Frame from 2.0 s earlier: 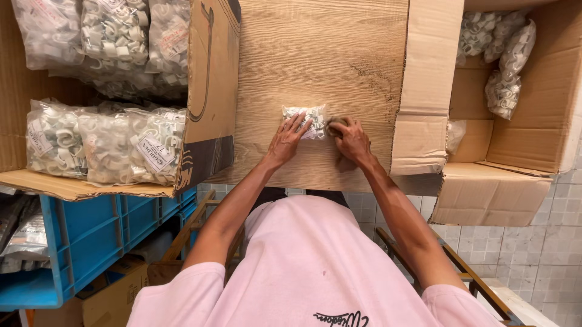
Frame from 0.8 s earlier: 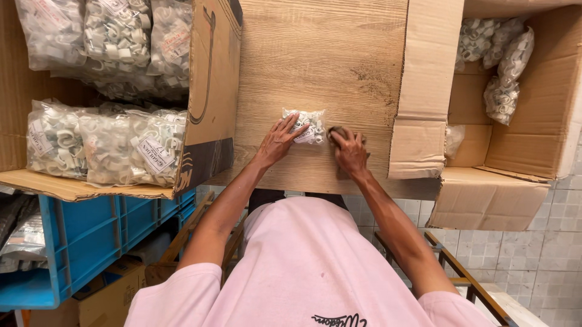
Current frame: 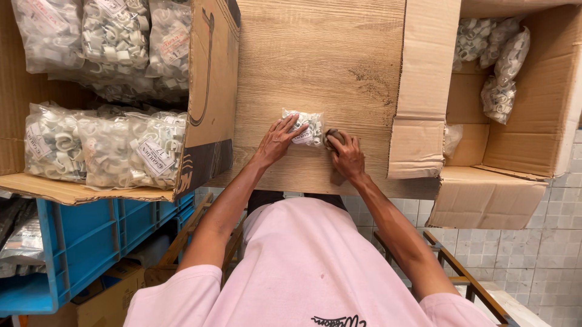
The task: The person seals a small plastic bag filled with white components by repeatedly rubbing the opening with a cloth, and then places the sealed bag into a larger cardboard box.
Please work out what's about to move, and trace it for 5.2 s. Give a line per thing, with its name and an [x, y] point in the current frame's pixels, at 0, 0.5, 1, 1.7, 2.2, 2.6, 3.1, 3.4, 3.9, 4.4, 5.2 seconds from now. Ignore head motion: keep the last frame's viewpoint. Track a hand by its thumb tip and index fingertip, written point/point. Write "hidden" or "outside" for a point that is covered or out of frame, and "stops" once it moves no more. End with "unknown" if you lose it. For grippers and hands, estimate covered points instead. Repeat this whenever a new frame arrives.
small clear bag of white clips: [302, 128] [305, 134] [307, 131] [303, 132] [309, 129] [309, 131] [309, 136] [321, 142] [312, 144] [137, 39] outside
dark brown cloth: [337, 148] [335, 140] [320, 151] [322, 129] [322, 138] [353, 143] [348, 151] stops
left hand: [289, 142]/[307, 126] [291, 151]/[299, 124] [290, 148]/[306, 119] [300, 151]/[304, 115] [299, 149]/[303, 116] [300, 150]/[303, 118] [297, 165]/[305, 139] [302, 157]/[319, 150] [290, 172]/[307, 168] [94, 73]/[107, 55] outside
right hand: [336, 152]/[328, 137] [330, 143]/[325, 124] [307, 158]/[298, 152] [311, 129]/[304, 123] [305, 139]/[300, 137] [343, 145]/[338, 130] [301, 139]/[320, 132] [323, 144]/[324, 139] [332, 139]/[336, 115] [139, 66]/outside outside

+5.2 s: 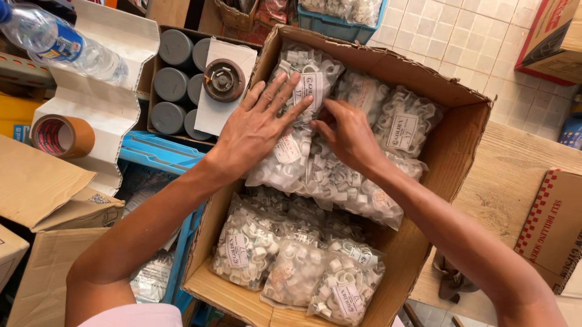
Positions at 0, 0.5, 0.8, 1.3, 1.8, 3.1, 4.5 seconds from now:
dark brown cloth: [455, 277] [455, 277] [455, 277] [455, 277] [455, 277] hidden [462, 262]
small clear bag of white clips: hidden hidden hidden outside outside outside [425, 250]
left hand: [293, 129]/[312, 97] [315, 174]/[326, 135] [408, 255]/[434, 222] outside outside outside [413, 265]/[433, 254]
right hand: [313, 125]/[320, 120] [360, 176]/[377, 130] [455, 241]/[486, 204] outside outside outside [452, 271]/[477, 258]

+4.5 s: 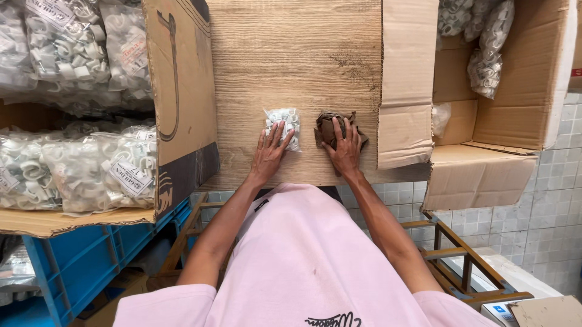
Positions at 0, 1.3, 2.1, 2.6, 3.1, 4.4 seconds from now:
dark brown cloth: [338, 133] [300, 116] [306, 117] [297, 134] [313, 126] [314, 137]
left hand: [286, 151]/[294, 131] [283, 149]/[283, 124] [277, 145]/[277, 121] [274, 145]/[278, 121] [273, 145]/[277, 122] [284, 148]/[278, 117]
right hand: [323, 142]/[334, 117] [297, 127]/[290, 107] [302, 126]/[301, 103] [294, 141]/[287, 121] [308, 129]/[303, 108] [310, 144]/[305, 124]

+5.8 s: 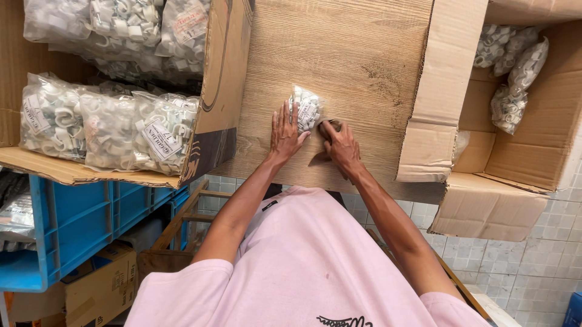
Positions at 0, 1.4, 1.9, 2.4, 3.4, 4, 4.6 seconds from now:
dark brown cloth: [330, 138] [329, 138] [337, 124] [333, 129] [328, 135] [317, 136] [335, 125]
left hand: [309, 134]/[295, 103] [301, 132]/[308, 104] [302, 136]/[305, 105] [300, 135]/[305, 106] [307, 132]/[304, 107] [297, 138]/[303, 108] [296, 140]/[301, 111]
right hand: [327, 143]/[323, 122] [326, 147]/[325, 126] [332, 132]/[336, 109] [330, 136]/[329, 115] [325, 145]/[323, 125] [313, 140]/[313, 119] [330, 128]/[331, 108]

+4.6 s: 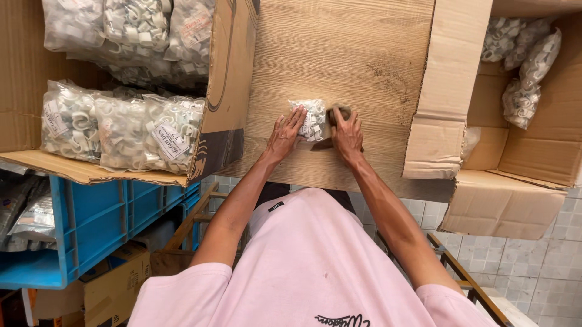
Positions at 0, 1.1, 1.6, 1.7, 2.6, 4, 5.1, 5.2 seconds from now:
dark brown cloth: [339, 124] [364, 134] [364, 134] [364, 134] [355, 129] [333, 119] [320, 139] [321, 141]
left hand: [301, 140]/[306, 111] [299, 141]/[307, 112] [312, 144]/[311, 106] [303, 149]/[301, 105] [293, 151]/[295, 111] [298, 147]/[301, 114] stops
right hand: [335, 128]/[335, 107] [335, 135]/[334, 122] [313, 134]/[320, 120] [310, 140]/[312, 123] [348, 129]/[356, 109] [325, 124]/[320, 104] [313, 143]/[308, 124] [317, 148]/[310, 129]

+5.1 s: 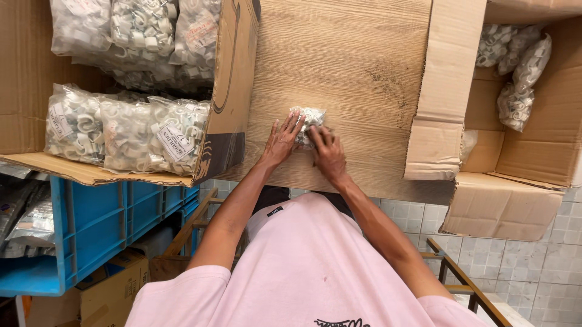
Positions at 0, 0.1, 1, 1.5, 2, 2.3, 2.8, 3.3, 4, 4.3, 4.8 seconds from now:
dark brown cloth: [322, 142] [323, 144] [339, 149] [331, 137] [329, 139] [327, 132] [339, 133] [336, 126] [341, 127] [341, 139] [318, 133]
left hand: [300, 149]/[304, 117] [299, 149]/[305, 118] [301, 148]/[305, 117] [296, 143]/[312, 124] [304, 147]/[309, 120] [305, 146]/[310, 119] [304, 143]/[313, 125] [298, 144]/[318, 139] [303, 143]/[319, 121] [300, 146]/[310, 117] [300, 145]/[309, 117]
right hand: [315, 145]/[310, 127] [318, 150]/[312, 132] [328, 154]/[325, 140] [324, 143]/[320, 127] [322, 141]/[316, 124] [323, 139]/[318, 121] [335, 136]/[329, 118] [332, 127]/[323, 110] [340, 130]/[333, 113] [334, 139]/[329, 123] [321, 138]/[313, 118]

